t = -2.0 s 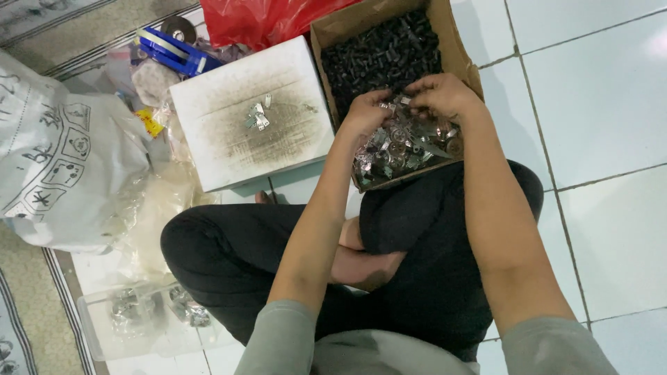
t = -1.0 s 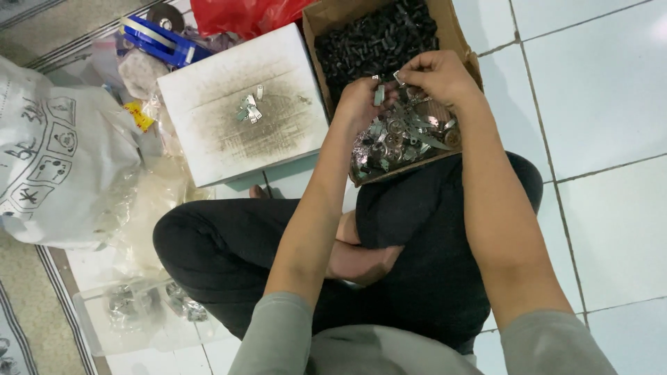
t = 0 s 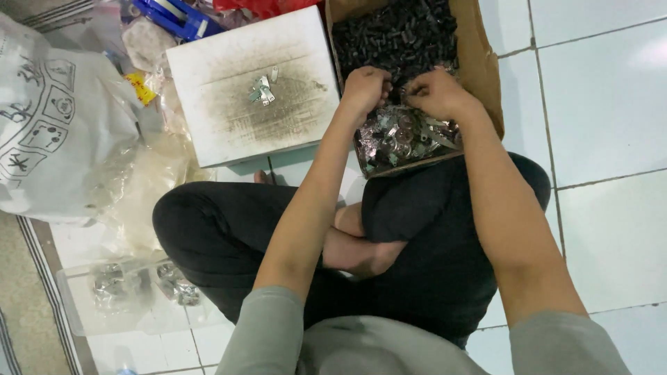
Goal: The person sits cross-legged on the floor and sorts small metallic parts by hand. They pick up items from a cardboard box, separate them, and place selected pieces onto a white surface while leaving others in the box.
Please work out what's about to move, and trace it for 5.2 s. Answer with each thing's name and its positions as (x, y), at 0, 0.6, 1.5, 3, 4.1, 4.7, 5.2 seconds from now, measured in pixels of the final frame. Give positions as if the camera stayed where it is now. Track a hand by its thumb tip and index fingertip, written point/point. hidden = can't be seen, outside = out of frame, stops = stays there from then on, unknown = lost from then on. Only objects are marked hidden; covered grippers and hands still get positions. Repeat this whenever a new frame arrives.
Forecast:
bunch of small silver metal clips: (399, 82) (408, 85) hidden hidden (392, 95) (337, 81) (260, 71)
left hand: (379, 74)/(393, 77) (412, 84)/(410, 87) (381, 80)/(395, 78) (386, 94)/(383, 93) (404, 81)/(410, 81) (332, 88)/(340, 71) (253, 83)/(253, 73)
right hand: (406, 101)/(407, 98) (410, 94)/(410, 95) (416, 116)/(415, 111) (410, 100)/(407, 99) (403, 82)/(405, 71) (352, 81)/(353, 75) (276, 70)/(269, 62)

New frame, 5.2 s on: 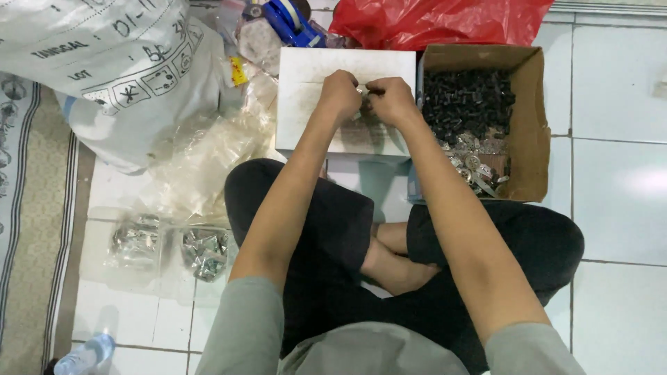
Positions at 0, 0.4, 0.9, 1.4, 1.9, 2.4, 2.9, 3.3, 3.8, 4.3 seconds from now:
bunch of small silver metal clips: (362, 91) (356, 105) stops
bunch of small silver metal clips: hidden hidden hidden hidden hidden (468, 141) (453, 130) (450, 128) (470, 133) (462, 119)
left hand: (355, 98)/(355, 90) (334, 104)/(340, 91) (425, 177)/(435, 168) (452, 143)/(449, 153) (449, 149)/(451, 154) (476, 135)/(474, 137) (456, 119)/(459, 121) (456, 116)/(466, 119) (475, 135)/(476, 137) (464, 121)/(468, 127)
right hand: (374, 94)/(369, 86) (438, 132)/(437, 123) (479, 185)/(488, 172) (475, 165)/(472, 156) (477, 158)/(476, 157) (482, 139)/(480, 134) (438, 160)/(438, 161) (472, 147)/(464, 141) (477, 133)/(471, 128) (433, 182)/(432, 172)

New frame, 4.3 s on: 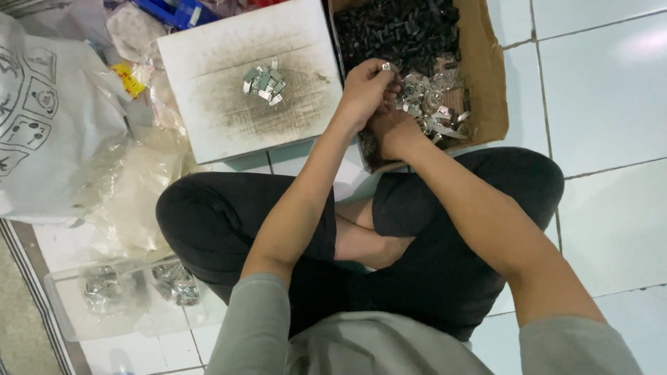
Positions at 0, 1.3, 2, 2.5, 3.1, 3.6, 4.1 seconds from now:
bunch of small silver metal clips: (387, 69) (399, 96) (401, 94) (384, 86) (260, 73) (272, 72) (274, 86)
left hand: (389, 70)/(396, 77) (404, 99)/(406, 92) (405, 99)/(404, 92) (387, 87)/(395, 82) (253, 82)/(255, 57) (285, 75)/(263, 62) (319, 85)/(323, 73)
right hand: (382, 143)/(378, 131) (412, 96)/(412, 95) (419, 97)/(414, 88) (395, 87)/(397, 78) (287, 80)/(268, 69) (432, 83)/(430, 67) (390, 126)/(388, 105)

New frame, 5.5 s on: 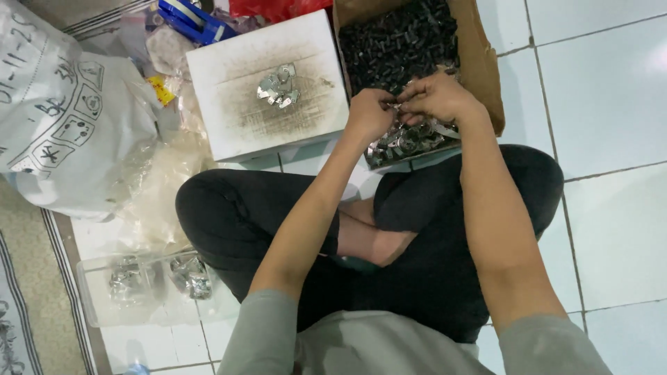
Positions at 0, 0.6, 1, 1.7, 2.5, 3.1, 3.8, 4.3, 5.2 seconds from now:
bunch of small silver metal clips: (395, 106) (399, 102) (392, 94) (397, 94) (403, 94) (407, 88) (406, 91) (389, 95) (394, 87)
left hand: (387, 109)/(399, 104) (394, 97)/(400, 96) (385, 76)/(395, 83) (381, 134)/(385, 132) (404, 99)/(403, 105) (411, 94)/(409, 101) (401, 85)/(409, 90) (388, 70)/(389, 87) (396, 76)/(395, 89)
right hand: (402, 108)/(397, 103) (410, 92)/(405, 89) (417, 80)/(406, 70) (407, 112)/(414, 106) (410, 81)/(409, 85) (414, 81)/(411, 80) (410, 80)/(405, 75) (428, 103)/(417, 102) (409, 104)/(401, 100)

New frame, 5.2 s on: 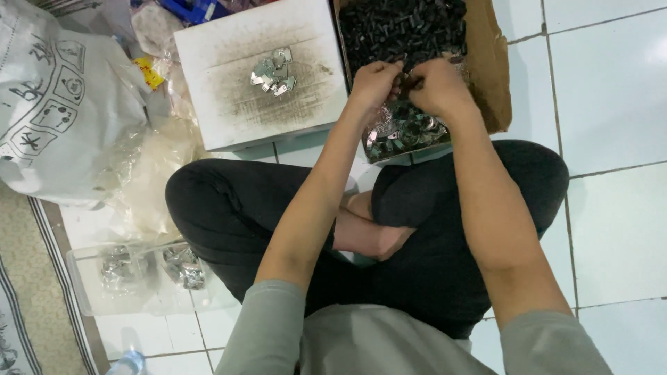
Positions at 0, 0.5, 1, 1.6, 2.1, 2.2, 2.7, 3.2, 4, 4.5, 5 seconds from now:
bunch of small silver metal clips: (399, 75) (403, 75) (408, 76) (408, 75) (398, 86) (406, 78) (391, 78) (404, 77) (409, 71) (418, 61) (368, 35)
left hand: (402, 62)/(400, 77) (387, 51)/(391, 65) (408, 63)/(410, 78) (398, 67)/(410, 70) (398, 74)/(403, 78) (400, 74)/(410, 74) (386, 70)/(387, 74) (393, 71)/(404, 74) (407, 72)/(405, 67) (414, 59)/(406, 59) (359, 39)/(364, 24)
right hand: (415, 93)/(405, 88) (372, 127)/(377, 130) (409, 75)/(418, 93) (416, 71)/(411, 80) (424, 70)/(423, 77) (423, 69)/(418, 71) (416, 91)/(419, 76) (414, 81)/(413, 78) (411, 71)/(410, 66) (429, 60)/(423, 54) (371, 35)/(374, 30)

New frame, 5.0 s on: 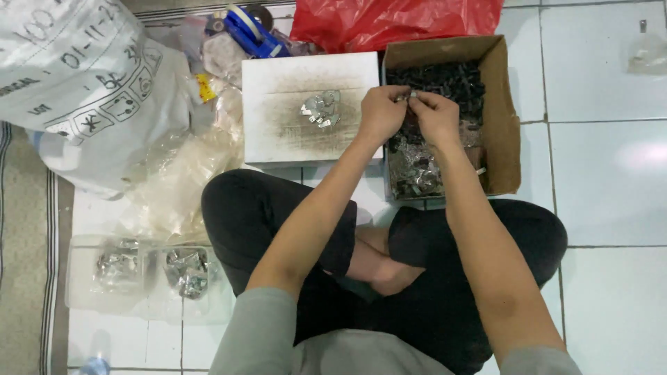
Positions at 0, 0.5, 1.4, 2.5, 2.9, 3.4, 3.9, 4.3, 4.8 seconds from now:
bunch of small silver metal clips: (409, 96) (330, 94) (315, 112) stops
small clear plastic bag: hidden hidden hidden (227, 103) (220, 103) (181, 88) (295, 152) (293, 172) (302, 178)
left hand: (403, 98)/(408, 87) (324, 94)/(326, 89) (295, 133)/(288, 118) (236, 116)/(238, 116) (228, 111)/(224, 115) (183, 97)/(199, 110) (281, 153)/(283, 156) (296, 157)/(296, 159) (308, 168)/(302, 177)
right hand: (412, 96)/(413, 93) (338, 98)/(329, 89) (342, 131)/(344, 108) (320, 159)/(318, 139) (319, 159)/(316, 140) (323, 163)/(320, 148) (311, 143)/(316, 133) (289, 171)/(294, 159) (304, 175)/(298, 178)

